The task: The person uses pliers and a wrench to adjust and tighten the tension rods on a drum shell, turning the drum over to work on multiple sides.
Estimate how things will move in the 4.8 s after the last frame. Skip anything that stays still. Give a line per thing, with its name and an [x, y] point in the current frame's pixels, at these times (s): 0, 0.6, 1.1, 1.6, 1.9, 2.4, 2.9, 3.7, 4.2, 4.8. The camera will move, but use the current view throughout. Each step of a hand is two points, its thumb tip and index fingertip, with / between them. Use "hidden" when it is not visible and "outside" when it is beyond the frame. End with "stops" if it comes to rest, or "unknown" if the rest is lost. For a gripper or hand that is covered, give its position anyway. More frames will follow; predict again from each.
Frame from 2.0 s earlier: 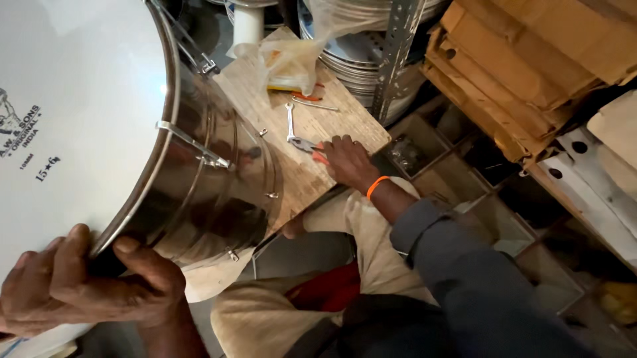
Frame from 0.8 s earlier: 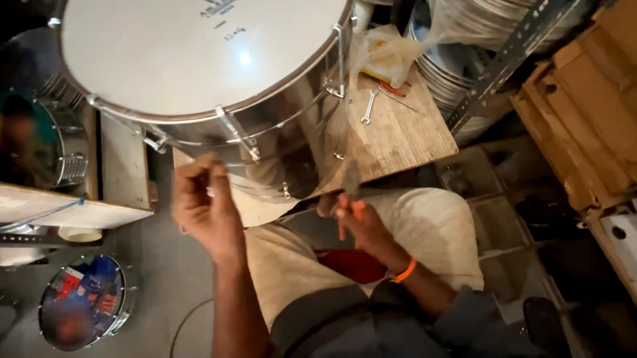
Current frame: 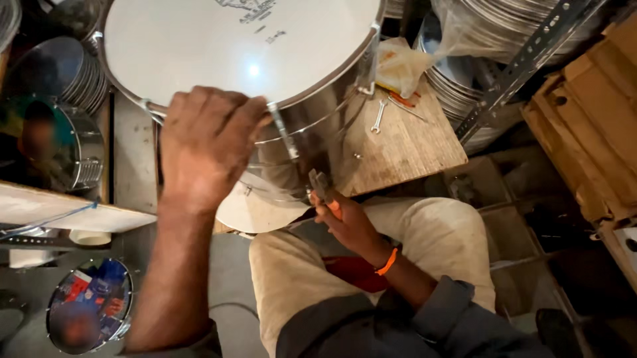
steel drum with white head: [244, 70] [260, 62] [259, 63] [259, 67] [260, 67] [259, 68] [255, 71] stops
orange-handled pliers: [327, 198] [341, 171] [339, 164] [342, 163] [340, 162] [329, 170] [328, 171] [330, 167] [334, 164] [327, 175]
left hand: [267, 120]/[257, 104] [309, 83]/[322, 63] [302, 78]/[318, 62] [302, 82]/[319, 63] [298, 84]/[317, 63] [298, 83]/[317, 64] [287, 87]/[306, 65] [288, 84]/[308, 61] stops
right hand: [318, 208]/[311, 187] [332, 176]/[330, 169] [331, 171]/[332, 165] [335, 165]/[342, 156] [333, 167]/[338, 158] [317, 181]/[316, 195] [321, 182]/[317, 172] [321, 180]/[313, 162] [324, 174]/[318, 167] [321, 191]/[310, 192]

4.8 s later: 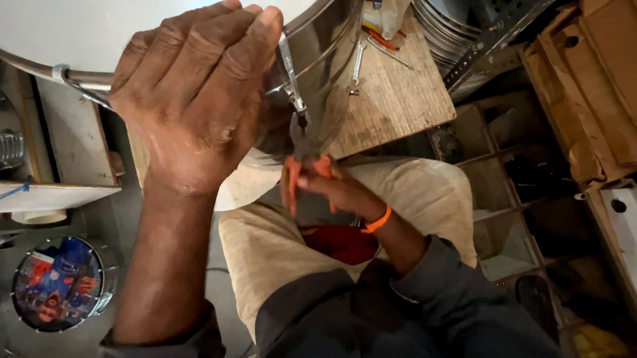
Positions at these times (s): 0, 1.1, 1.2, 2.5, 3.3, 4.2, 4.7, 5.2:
steel drum with white head: [194, 35] [190, 37] [187, 38] [185, 50] [188, 50] [179, 51] [170, 59] [173, 55]
orange-handled pliers: [307, 159] [307, 155] [311, 161] [312, 162] [314, 155] [314, 147] [309, 166] [315, 152]
left hand: [250, 49]/[270, 22] [242, 54]/[265, 19] [239, 52]/[265, 21] [236, 55]/[257, 20] [247, 60]/[263, 25] [240, 58]/[258, 26] [235, 55]/[253, 23] [231, 66]/[246, 30]
right hand: [300, 180]/[287, 180] [296, 172]/[295, 176] [305, 181]/[300, 190] [311, 189]/[307, 203] [303, 166]/[298, 142] [301, 154]/[297, 141] [305, 191]/[300, 202] [305, 168]/[297, 156]

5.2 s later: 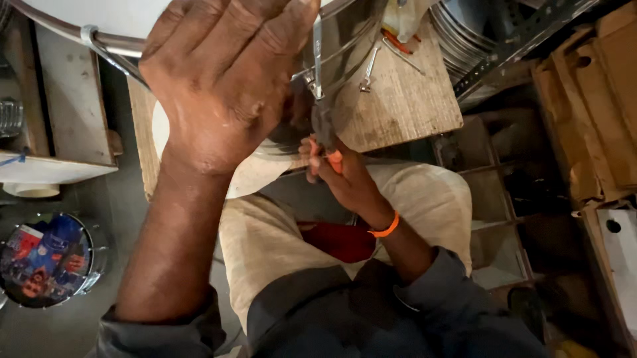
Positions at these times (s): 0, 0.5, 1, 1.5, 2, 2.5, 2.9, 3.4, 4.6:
steel drum with white head: [219, 25] [220, 31] [219, 20] [224, 26] [217, 26] [219, 23] [219, 24] [229, 34] outside
orange-handled pliers: [327, 145] [326, 143] [321, 149] [327, 145] [325, 158] [327, 148] [329, 142] [304, 176] [362, 74]
left hand: [274, 44]/[302, 7] [284, 37]/[303, 7] [286, 32]/[307, 4] [288, 43]/[307, 6] [283, 33]/[303, 2] [278, 42]/[300, 4] [287, 35]/outside [296, 49]/[316, 18] [222, 32]/[199, 6]
right hand: [316, 160]/[309, 148] [308, 154]/[307, 147] [312, 169]/[299, 157] [312, 156]/[308, 140] [316, 174]/[309, 187] [312, 160]/[304, 142] [314, 154]/[312, 143] [293, 193]/[292, 200] [348, 80]/[340, 76]

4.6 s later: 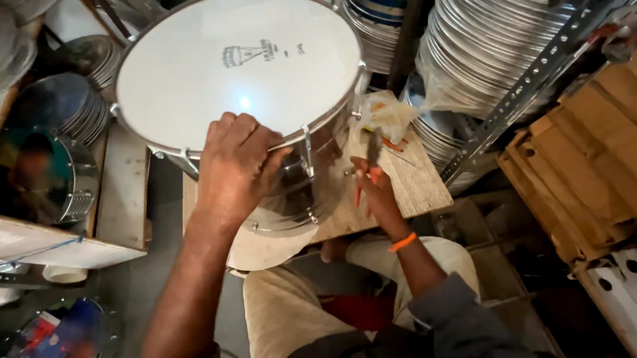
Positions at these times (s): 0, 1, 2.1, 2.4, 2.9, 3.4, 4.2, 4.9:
steel drum with white head: [249, 104] [261, 109] [255, 125] [255, 125] [268, 125] [261, 123] stops
orange-handled pliers: [371, 169] [334, 206] [356, 236] [357, 237] [332, 208] [328, 200] [330, 202] [327, 206]
left hand: [286, 153]/[276, 141] [335, 119]/[304, 131] [318, 182]/[315, 178] [322, 175]/[317, 183] [309, 128]/[302, 120] [319, 136]/[316, 122] [317, 142]/[315, 125] [314, 142]/[315, 123]
right hand: [361, 174]/[355, 171] [326, 214]/[321, 209] [352, 248]/[339, 247] [349, 247]/[340, 246] [325, 216]/[317, 209] [322, 210]/[314, 199] [323, 213]/[314, 203] [321, 216]/[312, 207]

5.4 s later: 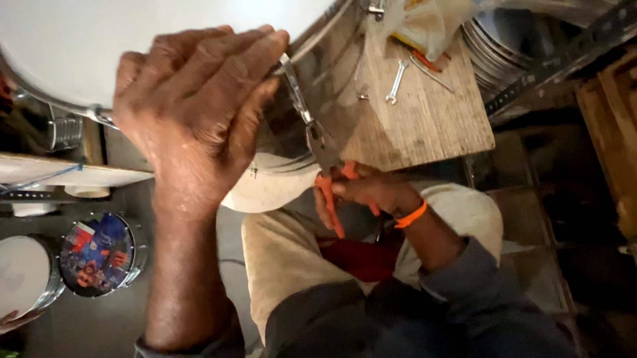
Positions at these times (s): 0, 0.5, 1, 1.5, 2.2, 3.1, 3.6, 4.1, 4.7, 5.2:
orange-handled pliers: [331, 171] [323, 155] [331, 172] [323, 153] [326, 156] [327, 153] [327, 174] [324, 153] [322, 160] [325, 152]
right hand: [330, 187]/[322, 204] [314, 169]/[304, 160] [326, 181]/[323, 202] [312, 163]/[306, 152] [311, 169]/[305, 168] [314, 165]/[304, 150] [321, 184]/[317, 209] [315, 164]/[308, 154] [315, 172]/[305, 178] [313, 160]/[306, 144]

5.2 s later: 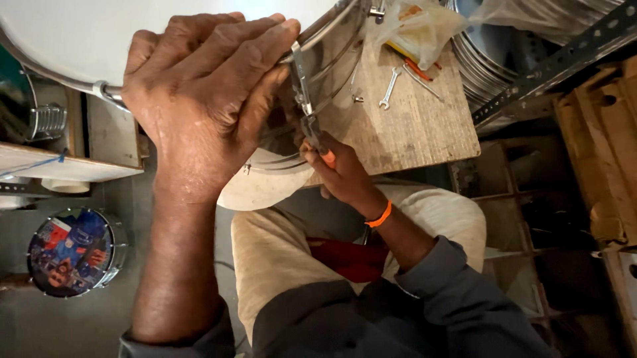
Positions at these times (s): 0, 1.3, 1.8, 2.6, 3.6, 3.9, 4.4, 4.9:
steel drum with white head: [199, 45] [193, 46] [189, 46] [187, 51] [187, 52] [185, 51] [184, 54] [173, 37]
orange-handled pliers: [320, 147] [322, 148] [319, 149] [318, 154] [320, 156] [323, 147] [321, 151] [324, 167]
left hand: [277, 74]/[280, 35] [276, 70]/[278, 30] [270, 68]/[275, 31] [269, 71]/[274, 34] [268, 71]/[272, 32] [268, 73]/[272, 35] [270, 78]/[274, 34] [252, 64]/[259, 30]
right hand: [308, 155]/[300, 140] [310, 163]/[303, 161] [308, 164]/[300, 162] [308, 166]/[302, 174] [311, 169]/[303, 177] [311, 156]/[304, 144] [307, 164]/[299, 161] [318, 176]/[310, 187]

